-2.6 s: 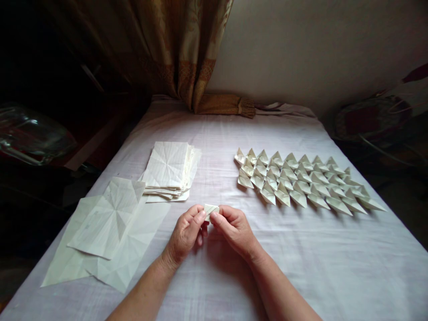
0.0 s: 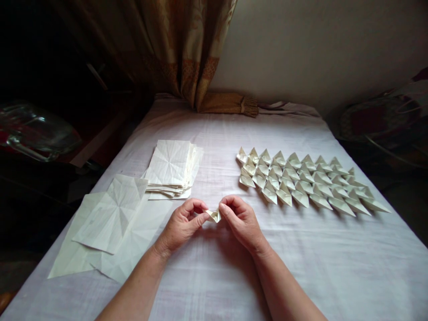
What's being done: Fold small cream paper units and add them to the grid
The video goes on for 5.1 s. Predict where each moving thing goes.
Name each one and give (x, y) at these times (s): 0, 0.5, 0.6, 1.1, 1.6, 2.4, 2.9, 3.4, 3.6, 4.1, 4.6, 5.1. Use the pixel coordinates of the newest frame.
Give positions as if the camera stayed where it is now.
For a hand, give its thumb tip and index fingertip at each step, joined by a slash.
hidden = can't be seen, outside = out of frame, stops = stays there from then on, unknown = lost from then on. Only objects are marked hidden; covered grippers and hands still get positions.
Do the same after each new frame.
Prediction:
left hand: (209, 214)/(206, 212) (204, 215)/(205, 215) (211, 221)/(211, 218) (209, 223)/(216, 217) (212, 222)/(216, 220) (214, 212)/(213, 215) (214, 214)/(212, 217) (210, 217)/(207, 220) (209, 215)/(207, 219) (206, 212)/(204, 214) (208, 210)/(205, 211) (216, 214)/(208, 217)
right hand: (220, 205)/(222, 211) (227, 209)/(226, 213) (228, 214)/(227, 219) (222, 225)/(220, 220) (221, 222)/(223, 225) (224, 214)/(225, 217) (227, 208)/(227, 214) (224, 215)/(228, 222) (225, 212)/(228, 219) (224, 210)/(228, 214) stops

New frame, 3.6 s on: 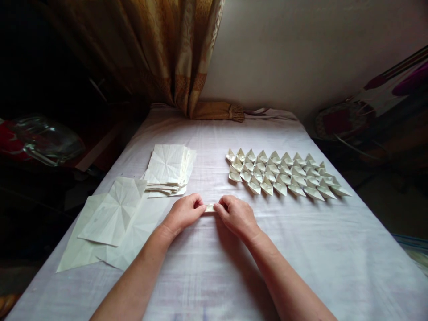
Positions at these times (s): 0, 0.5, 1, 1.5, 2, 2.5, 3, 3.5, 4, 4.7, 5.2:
right hand: (217, 204)/(220, 210) (216, 203)/(220, 206) (216, 202)/(219, 204) (217, 202)/(220, 204) (216, 204)/(219, 199) (213, 203)/(216, 200) (218, 204)/(218, 201) (211, 204)/(217, 197) (220, 205)/(220, 197) (217, 210)/(217, 203) (216, 207)/(216, 206)

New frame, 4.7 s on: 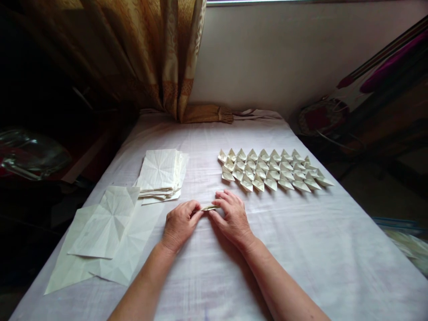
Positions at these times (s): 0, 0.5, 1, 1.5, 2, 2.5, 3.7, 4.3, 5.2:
small folded cream paper boat: (209, 209) (209, 210) (201, 213) (204, 215) (205, 216) (205, 217) (202, 216) (199, 215) (205, 209)
left hand: (201, 211)/(199, 213) (201, 214)/(204, 212) (205, 215)/(208, 215) (204, 217)/(208, 214) (206, 218)/(211, 212) (207, 220)/(212, 213) (205, 218)/(208, 217) (203, 214)/(202, 219) (200, 222)/(205, 210)
right hand: (212, 211)/(212, 204) (212, 209)/(212, 207) (211, 211)/(205, 211) (213, 213)/(207, 214) (213, 214)/(207, 216) (214, 214)/(209, 218) (213, 215)/(211, 221) (206, 218)/(208, 224) (214, 206)/(212, 212)

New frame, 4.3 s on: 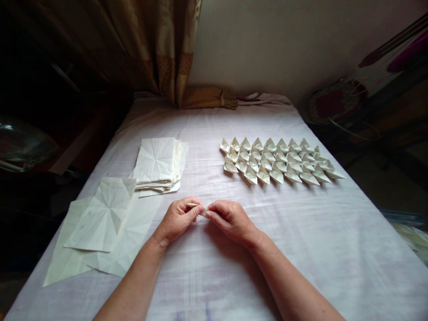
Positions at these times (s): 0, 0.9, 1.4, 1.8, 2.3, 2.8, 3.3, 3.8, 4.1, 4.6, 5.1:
small folded cream paper boat: (199, 209) (205, 202) (202, 203) (204, 203) (204, 203) (206, 204) (208, 206) (209, 210) (207, 210) (204, 208) (196, 205)
left hand: (204, 208)/(203, 212) (200, 215)/(206, 203) (196, 219)/(201, 203) (194, 221)/(200, 205) (194, 213)/(199, 205) (197, 208)/(200, 205) (201, 212)/(202, 213) (201, 213)/(203, 215) (200, 213)/(202, 215) (200, 214)/(202, 207) (197, 210)/(202, 208)
right hand: (207, 212)/(209, 218) (215, 199)/(213, 204) (207, 223)/(205, 204) (206, 225)/(207, 205) (210, 226)/(210, 206) (219, 218)/(217, 200) (216, 208)/(211, 200) (216, 213)/(211, 204) (208, 214)/(212, 215) (211, 205)/(211, 209) (206, 211)/(200, 208)

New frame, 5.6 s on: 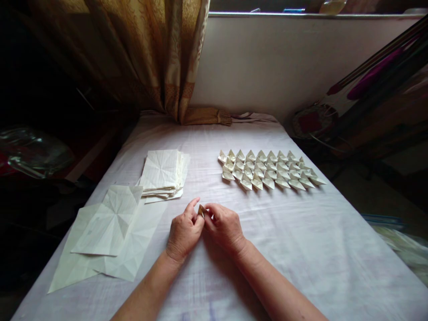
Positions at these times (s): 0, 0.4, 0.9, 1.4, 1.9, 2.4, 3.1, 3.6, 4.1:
small folded cream paper boat: (201, 211) (202, 211) (202, 211) (202, 212) (226, 189) (241, 188) (236, 183) stops
left hand: (197, 215)/(198, 199) (196, 216)/(199, 199) (197, 213)/(201, 201) (197, 209)/(197, 199) (196, 208)/(196, 199) (194, 206)/(195, 200) stops
right hand: (206, 212)/(203, 211) (209, 212)/(209, 215) (209, 209)/(207, 212) (205, 224)/(206, 220) (233, 200)/(230, 202) (247, 196)/(244, 197) (242, 189)/(239, 191) (240, 191)/(238, 187) (216, 200)/(213, 201)

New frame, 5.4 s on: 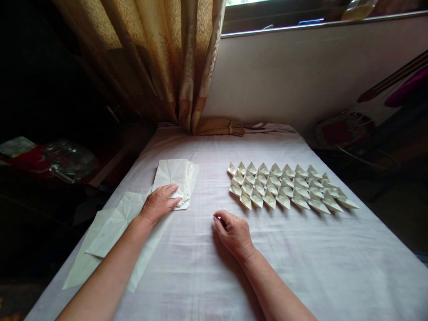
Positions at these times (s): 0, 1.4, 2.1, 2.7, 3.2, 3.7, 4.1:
creased cream paper sheet: (171, 177) (206, 214) (209, 231) (210, 226) stops
left hand: (178, 197)/(178, 188) (187, 234)/(198, 231) (198, 222)/(195, 208) (217, 243)/(221, 227) stops
right hand: (217, 218)/(214, 221) (227, 238)/(221, 237) (230, 218)/(229, 221) (230, 215)/(231, 219) stops

